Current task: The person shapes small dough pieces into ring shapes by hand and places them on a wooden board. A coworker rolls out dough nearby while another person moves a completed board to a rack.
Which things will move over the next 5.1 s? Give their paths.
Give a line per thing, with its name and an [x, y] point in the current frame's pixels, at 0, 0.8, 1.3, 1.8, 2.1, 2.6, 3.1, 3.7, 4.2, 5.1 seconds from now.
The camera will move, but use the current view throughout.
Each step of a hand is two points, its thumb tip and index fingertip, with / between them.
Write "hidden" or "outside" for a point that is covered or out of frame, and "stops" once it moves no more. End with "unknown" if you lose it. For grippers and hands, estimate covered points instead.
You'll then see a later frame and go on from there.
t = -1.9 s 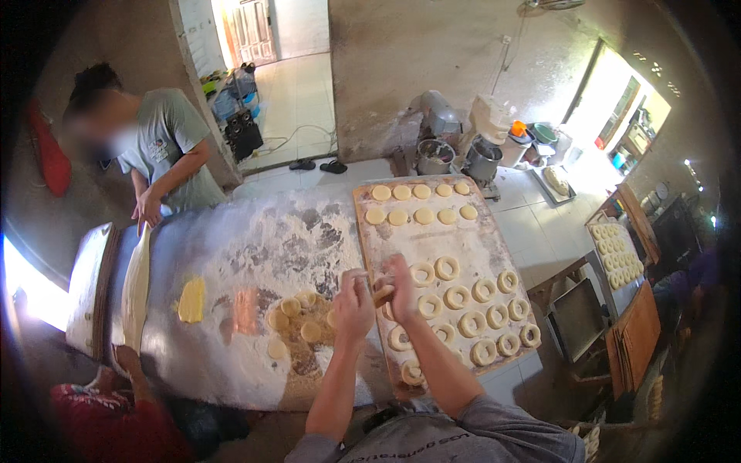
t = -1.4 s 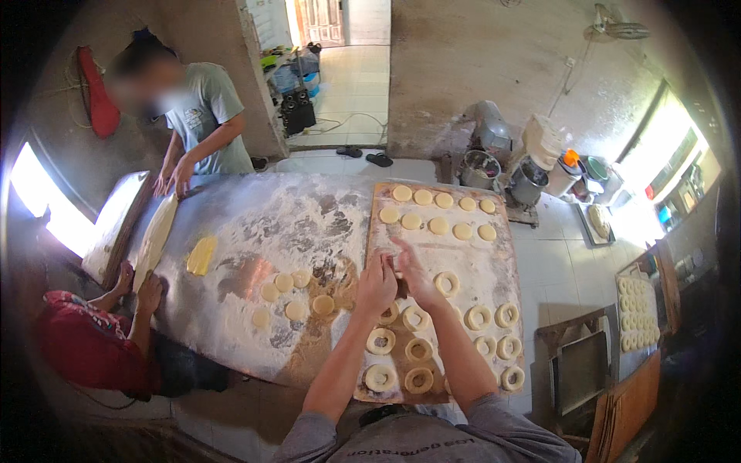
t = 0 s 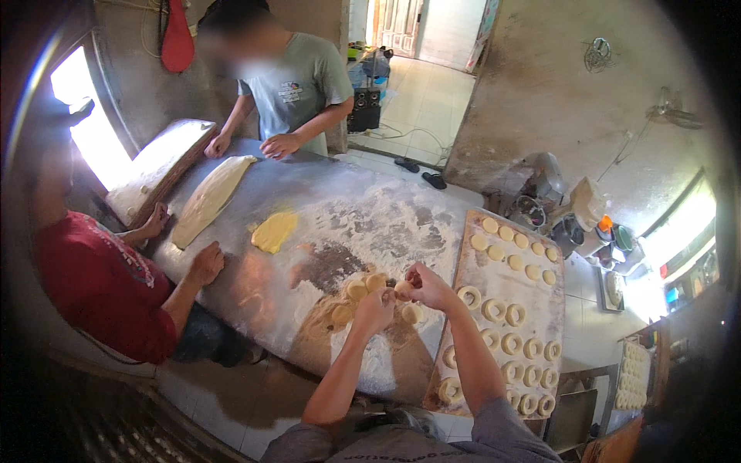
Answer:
dough piece shaped into a ring: [403, 289] [412, 303] [496, 317] [550, 329] [556, 322] [530, 318] stops
dough piece shaped into a ring: [411, 313] [411, 313] [411, 313] [411, 313] [411, 313] [411, 313] [411, 313] [414, 306] [401, 306] [548, 331]
left hand: [395, 296]/[389, 294] [401, 296]/[403, 286] [477, 290]/[477, 289] [537, 306]/[532, 305] [551, 304]/[543, 302] [522, 319]/[522, 290] [453, 306]/[443, 291] [410, 318]/[404, 314] [396, 305]/[390, 288] [531, 310]/[530, 308]
right hand: [404, 292]/[407, 279] [412, 286]/[426, 263] [499, 302]/[488, 280] [560, 316]/[549, 296] [562, 308]/[551, 294] [524, 320]/[549, 301] [450, 312]/[451, 298] [416, 315]/[423, 292] [407, 308]/[411, 289] [541, 318]/[539, 302]

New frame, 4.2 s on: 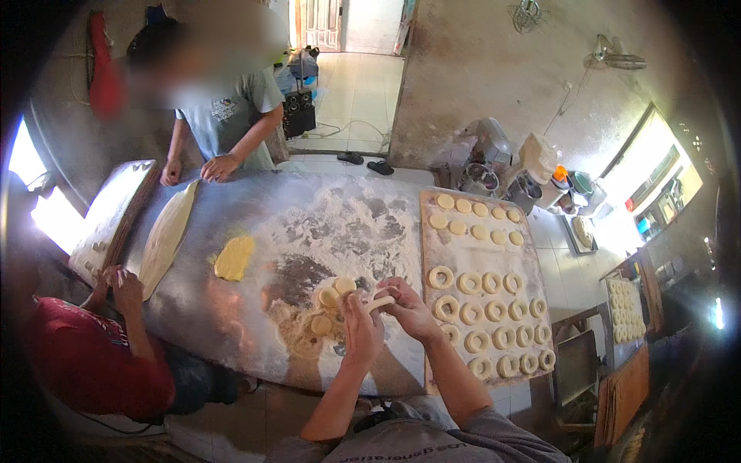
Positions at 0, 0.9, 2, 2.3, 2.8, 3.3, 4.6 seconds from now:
dough piece shaped into a ring: [379, 303] [530, 291] [537, 281] stops
dough piece shaped into a ring: [515, 238] [515, 238] [515, 238] [515, 238] [443, 255] [366, 279] [435, 279]
small round dough disc: [499, 236] [499, 236] [499, 236] [494, 232] [420, 290] [384, 323] [384, 323]
left hand: [373, 303]/[363, 289] [508, 275]/[506, 273] [523, 286]/[515, 254] [496, 242]/[487, 228] [426, 292]/[419, 282] [364, 296]/[357, 293] [406, 265]/[408, 264]
right hand: [385, 303]/[384, 283] [520, 281]/[513, 265] [524, 284]/[536, 264] [514, 247]/[516, 241] [440, 259]/[436, 248] [368, 282]/[368, 268] [442, 255]/[418, 249]

